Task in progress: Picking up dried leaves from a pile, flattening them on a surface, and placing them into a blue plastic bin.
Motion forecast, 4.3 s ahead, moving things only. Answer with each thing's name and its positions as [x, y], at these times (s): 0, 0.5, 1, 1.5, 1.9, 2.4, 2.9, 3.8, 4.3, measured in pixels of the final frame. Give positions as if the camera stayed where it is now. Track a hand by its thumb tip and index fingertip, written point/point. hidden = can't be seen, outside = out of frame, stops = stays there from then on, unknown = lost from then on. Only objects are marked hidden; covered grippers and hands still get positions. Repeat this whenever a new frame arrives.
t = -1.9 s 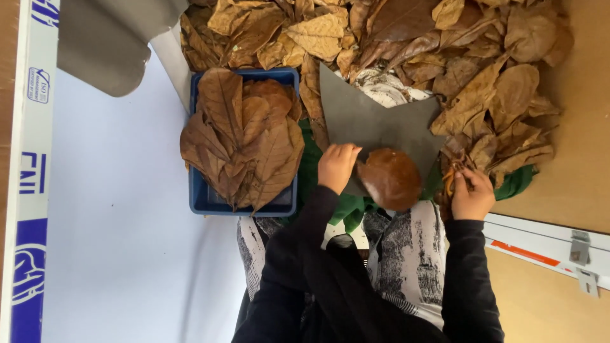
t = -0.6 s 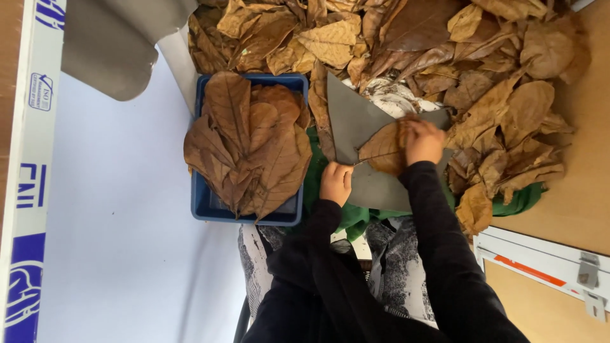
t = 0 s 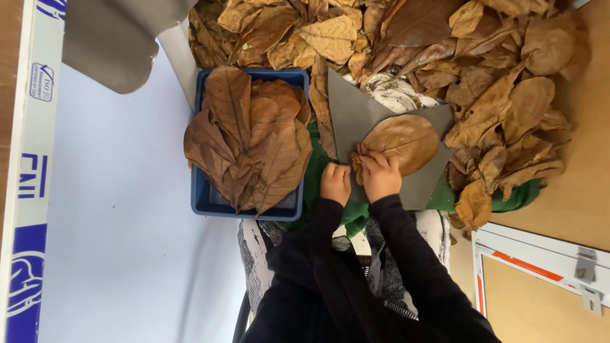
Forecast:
tan oval dried leaf: [402, 144] [394, 147] [399, 142] [389, 146] [395, 149] [391, 150] [394, 145] [397, 141] [384, 141]
crumpled orange-brown wiping wad: [360, 163] [424, 146] [356, 154] [417, 129] [366, 174] [421, 142] [358, 165] [366, 162] [398, 123]
right hand: [364, 163]/[362, 158] [429, 142]/[432, 137] [359, 152]/[357, 146] [423, 123]/[424, 120] [372, 170]/[368, 166] [427, 137]/[428, 132] [365, 163]/[361, 157] [372, 157]/[369, 153] [404, 117]/[405, 112]

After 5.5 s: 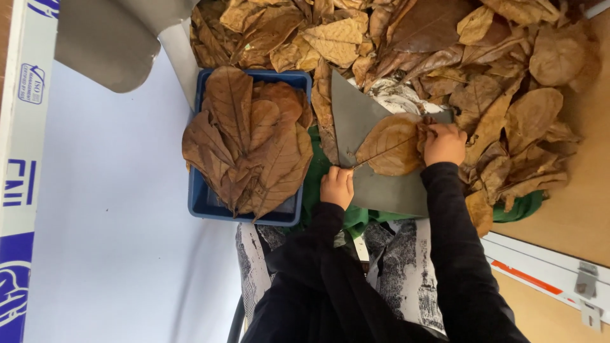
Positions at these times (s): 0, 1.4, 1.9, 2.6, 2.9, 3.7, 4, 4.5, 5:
tan oval dried leaf: [393, 145] [289, 98] [208, 137] stops
dark brown dried leaf: [428, 27] [428, 27] [428, 27] [431, 23] [429, 26] [391, 152] [401, 152] [390, 154] [395, 154]
crumpled orange-brown wiping wad: [424, 139] [394, 171] [393, 170] [398, 172] [401, 175] [433, 184] [360, 166] [414, 138] [357, 173]
left hand: [351, 175]/[351, 176] [255, 155]/[256, 155] [239, 180]/[224, 182] [391, 56]/[382, 50] [384, 39]/[380, 32] [354, 170]/[350, 159] [353, 173]/[354, 173] stops
right hand: [430, 134]/[432, 128] [398, 169]/[398, 166] [397, 168]/[398, 165] [403, 173]/[402, 168] [406, 175]/[405, 168] [442, 173]/[447, 168] [363, 163]/[358, 154] [422, 132]/[425, 124] [363, 173]/[360, 159]

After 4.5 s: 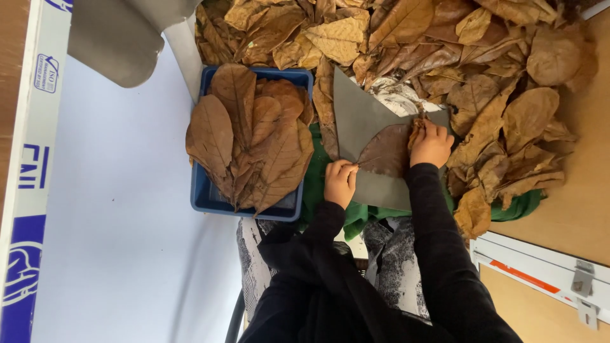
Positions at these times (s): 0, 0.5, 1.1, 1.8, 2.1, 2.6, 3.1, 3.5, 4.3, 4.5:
crumpled orange-brown wiping wad: [416, 135] [360, 169] [421, 150] [413, 137] [414, 137] [394, 161] [409, 147] [369, 146] [359, 163] [395, 161]
right hand: [424, 130]/[426, 122] [365, 169]/[363, 155] [426, 145]/[429, 136] [423, 134]/[423, 121] [421, 132]/[423, 121] [400, 159]/[396, 145] [420, 143]/[417, 129] [376, 141]/[372, 130] [365, 162]/[358, 151] [402, 159]/[399, 150]

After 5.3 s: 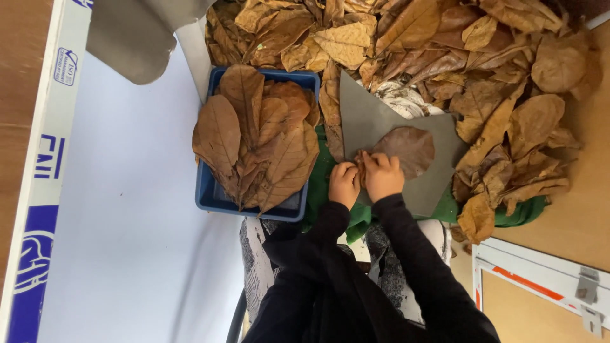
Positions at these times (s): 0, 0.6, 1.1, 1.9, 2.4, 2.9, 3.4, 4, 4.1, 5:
dark brown dried leaf: [404, 152] [398, 153] [406, 149] [398, 160] [401, 152] [394, 157] [400, 160] [394, 158] [400, 152] [397, 157]
crumpled orange-brown wiping wad: [362, 168] [425, 142] [495, 183] [397, 186] [366, 159] [421, 138] [373, 180] [419, 156] [382, 167] [430, 148]
left hand: [358, 171]/[358, 172] [364, 171]/[363, 167] [372, 158]/[371, 155] [359, 169]/[359, 170] stops
right hand: [369, 165]/[363, 153] [432, 135]/[436, 124] [509, 175]/[519, 157] [404, 175]/[406, 161] [372, 156]/[365, 143] [429, 134]/[430, 121] [381, 179]/[374, 168] [433, 156]/[425, 146] [397, 164]/[387, 156] [439, 144]/[439, 132]

